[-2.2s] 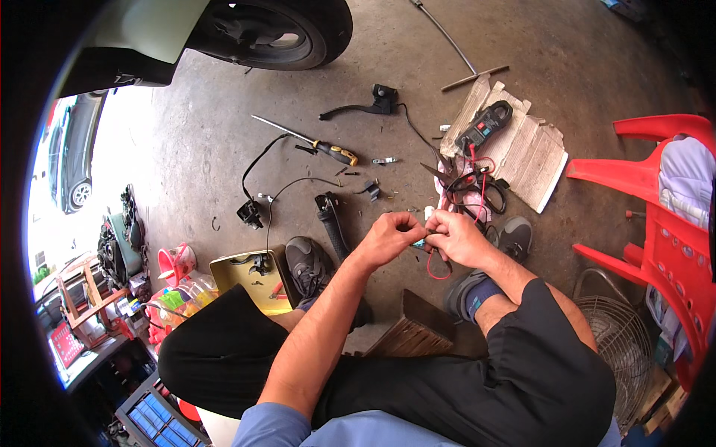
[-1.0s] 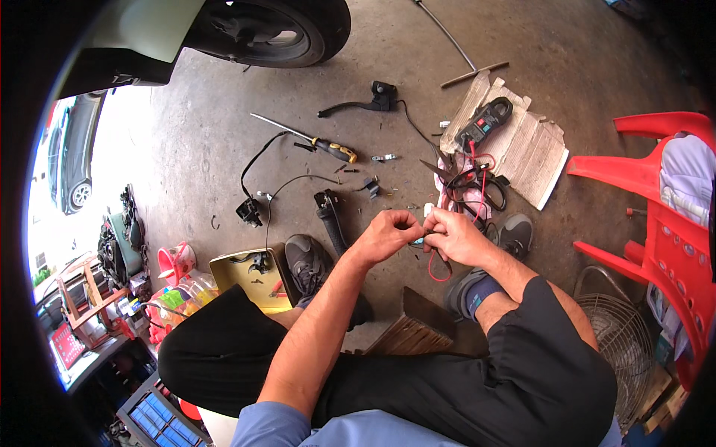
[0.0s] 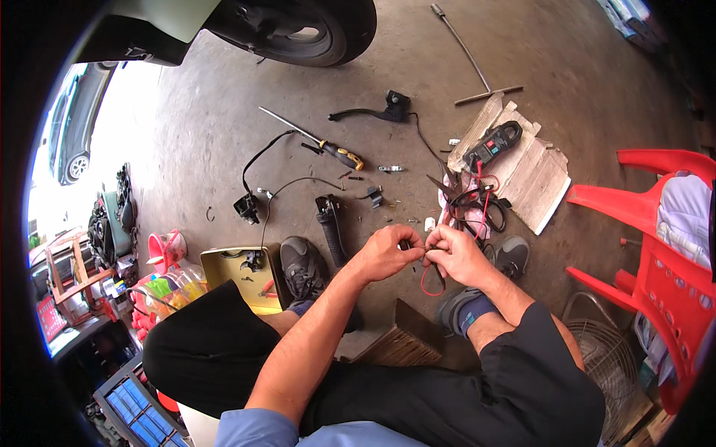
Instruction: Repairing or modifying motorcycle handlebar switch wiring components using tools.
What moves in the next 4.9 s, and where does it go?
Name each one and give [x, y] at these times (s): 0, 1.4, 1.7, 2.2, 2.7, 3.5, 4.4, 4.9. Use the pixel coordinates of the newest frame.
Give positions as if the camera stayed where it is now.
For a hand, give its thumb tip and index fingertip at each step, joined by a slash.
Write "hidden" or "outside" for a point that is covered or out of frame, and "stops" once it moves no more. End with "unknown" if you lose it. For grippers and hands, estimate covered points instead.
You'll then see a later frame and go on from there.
left hand: [421, 253]/[415, 250] [420, 254]/[415, 251] [420, 251]/[416, 248] [418, 257]/[411, 250] [417, 260]/[410, 253] [416, 257]/[411, 251] [346, 212]/[310, 207] [343, 210]/[336, 201]

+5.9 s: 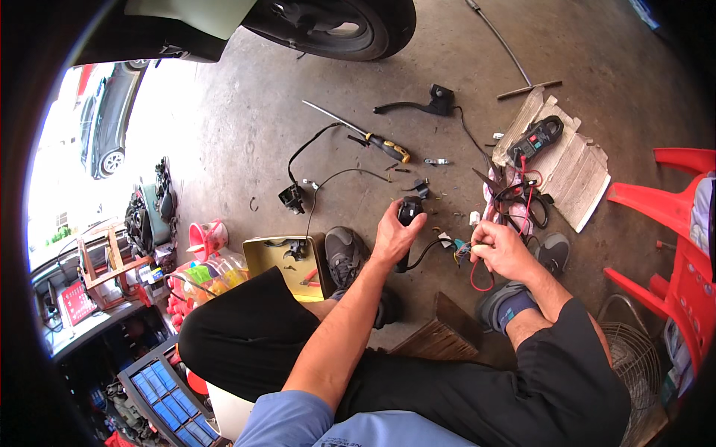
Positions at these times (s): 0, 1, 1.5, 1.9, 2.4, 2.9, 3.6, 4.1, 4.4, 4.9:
black throttle grip with switch housing: [408, 215] [411, 213] [410, 213] [411, 213] [411, 213] [412, 212] [422, 218] [456, 217] [470, 227] [473, 234]
switch wire bundle with blue and white connectors: [460, 246] [469, 244] [469, 244] [469, 245] [470, 245] [470, 244] [465, 245] [473, 254] [473, 254] hidden
red and black multimeter test leads: [481, 273] [483, 272] [483, 273] [483, 273] [483, 272] [483, 271] [490, 265] [503, 255] stops
left hand: [425, 218]/[407, 205] [418, 214]/[403, 203] [420, 215]/[407, 209] [421, 215]/[407, 208] [420, 215]/[406, 207] [421, 215]/[406, 207] [416, 206]/[419, 187] [463, 231]/[441, 197] [476, 243]/[459, 210] [482, 249]/[467, 216]

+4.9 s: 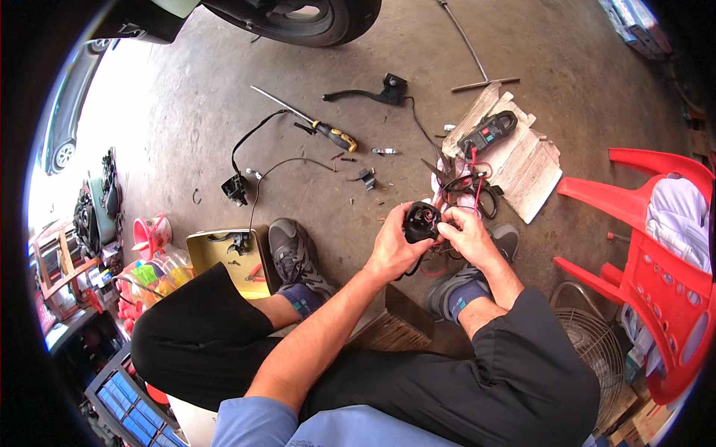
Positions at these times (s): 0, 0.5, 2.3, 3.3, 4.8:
black throttle grip with switch housing: [421, 225] [422, 231] [424, 234] [414, 229] [339, 212]
red and black multimeter test leads: [452, 245] [453, 246] [454, 245] [448, 240] [463, 230]
left hand: [430, 239]/[414, 206] [441, 243]/[422, 219] [437, 251]/[425, 218] [425, 238]/[413, 213] [399, 234]/[404, 223]
right hand: [441, 225]/[443, 229] [442, 226]/[441, 230] [445, 228]/[447, 233] [450, 218]/[448, 224] [505, 202]/[508, 192]

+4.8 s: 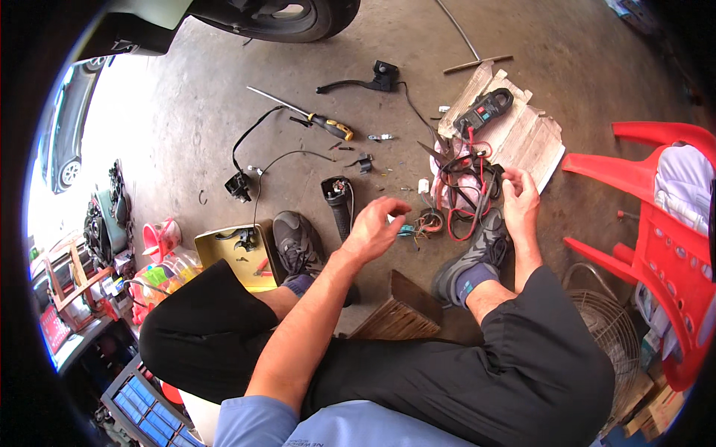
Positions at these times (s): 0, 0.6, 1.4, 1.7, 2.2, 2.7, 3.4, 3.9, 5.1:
red and black multimeter test leads: [467, 212] [461, 215] [466, 212] [466, 212] [466, 212] [466, 212] [520, 216] [520, 189] [543, 210]
large black-handled scissors: [454, 165] [454, 165] [454, 165] [454, 165] [454, 165] [454, 165] [507, 187] [518, 208] [550, 219]
left hand: [400, 219]/[405, 208] [412, 226]/[409, 222] [404, 216]/[400, 215] [395, 207]/[393, 205] [387, 200]/[388, 202] [387, 201]/[389, 203] [398, 208]/[394, 204] [404, 212]/[400, 204] [402, 205]/[400, 198]
right hand: [507, 181]/[510, 171] [458, 209]/[451, 210] [509, 182]/[503, 179] [498, 185]/[494, 182] [495, 199]/[497, 194] [491, 197]/[492, 184] [548, 205]/[544, 192] [539, 227]/[539, 219] [553, 256]/[572, 238]

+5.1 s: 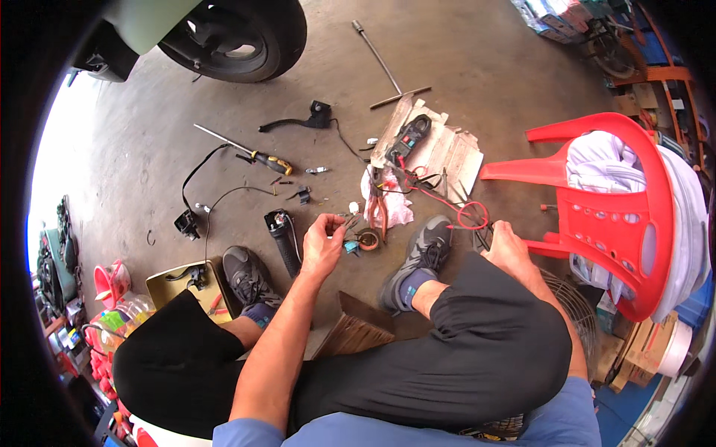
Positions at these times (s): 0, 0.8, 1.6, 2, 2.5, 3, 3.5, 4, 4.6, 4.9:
red and black multimeter test leads: [468, 213] [467, 208] [450, 219] [450, 215] [455, 205] [446, 204] [436, 192] [439, 178] [440, 169] [440, 169]
large black-handled scissors: [474, 218] [464, 215] [454, 230] [455, 229] [467, 219] [473, 197] [459, 202] [462, 199] [448, 185] [415, 195]
left hand: [342, 229]/[339, 223] [427, 199]/[434, 205] [413, 199]/[412, 193] [418, 194]/[418, 188] [378, 158]/[379, 146] [430, 225]/[429, 220] [442, 231]/[447, 219] [410, 212]/[420, 208] [328, 232]/[327, 224] [332, 261]/[331, 249]
right hand: [485, 252]/[499, 233] [471, 252]/[454, 234] [465, 267]/[447, 256] [468, 265]/[448, 255] [485, 260]/[458, 245] [487, 232]/[459, 223] [469, 241]/[445, 222] [490, 237]/[442, 228] [460, 217]/[419, 203] [417, 233]/[397, 214]

